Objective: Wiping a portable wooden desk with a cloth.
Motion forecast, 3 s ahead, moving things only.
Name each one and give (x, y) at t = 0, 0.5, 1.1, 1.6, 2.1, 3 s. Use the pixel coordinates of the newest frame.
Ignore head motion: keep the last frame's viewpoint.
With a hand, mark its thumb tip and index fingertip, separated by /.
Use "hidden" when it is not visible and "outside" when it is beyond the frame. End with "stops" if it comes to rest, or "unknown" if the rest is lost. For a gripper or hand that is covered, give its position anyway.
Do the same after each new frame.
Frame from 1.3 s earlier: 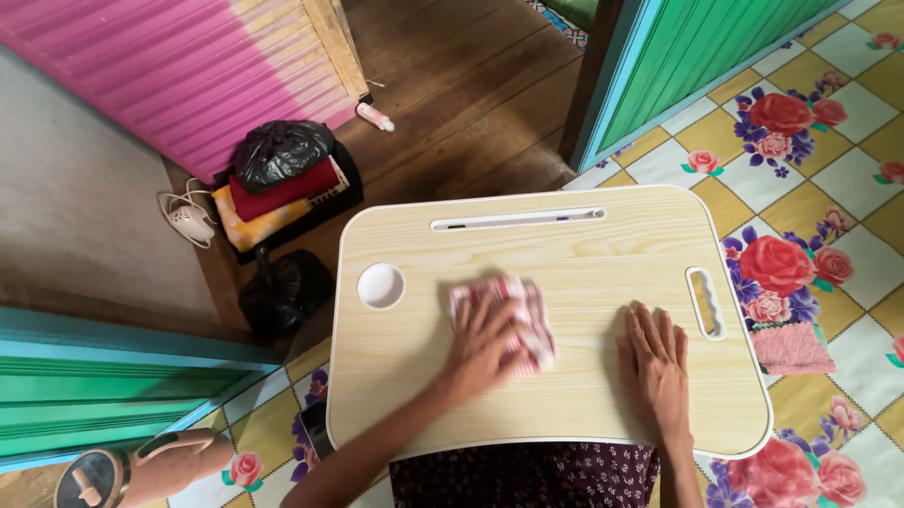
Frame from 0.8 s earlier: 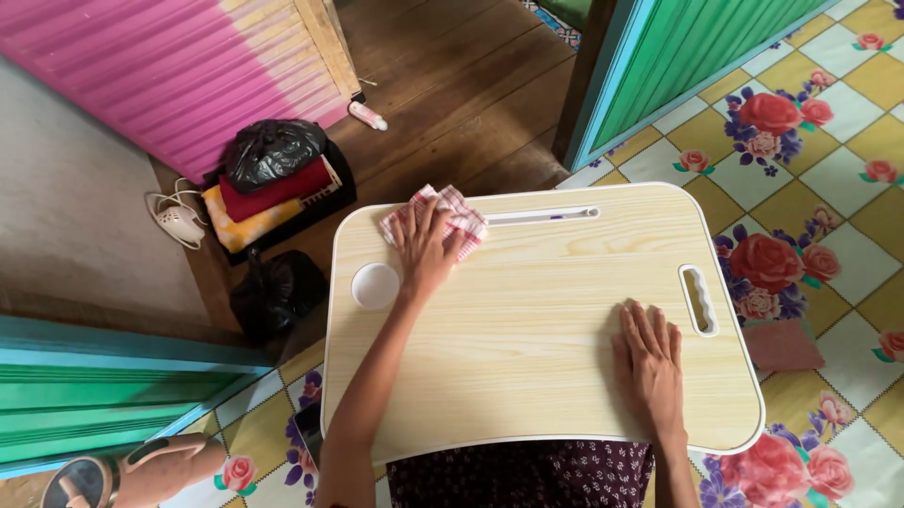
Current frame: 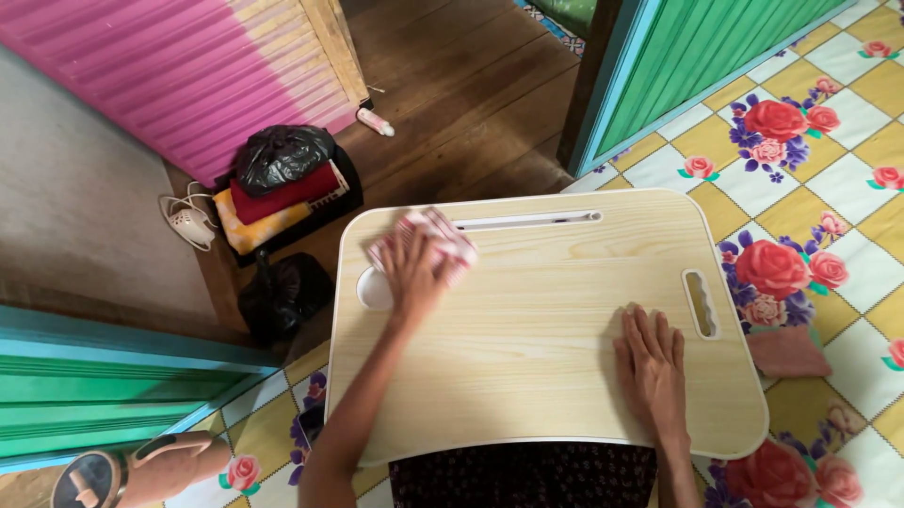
red and white checked cloth: (422, 247) (465, 312) (404, 224) (493, 357) (420, 230) (388, 249)
left hand: (457, 259)/(442, 244) (495, 338)/(481, 315) (433, 228)/(416, 210) (517, 376)/(506, 351) (454, 241)/(434, 224) (414, 236)/(385, 220)

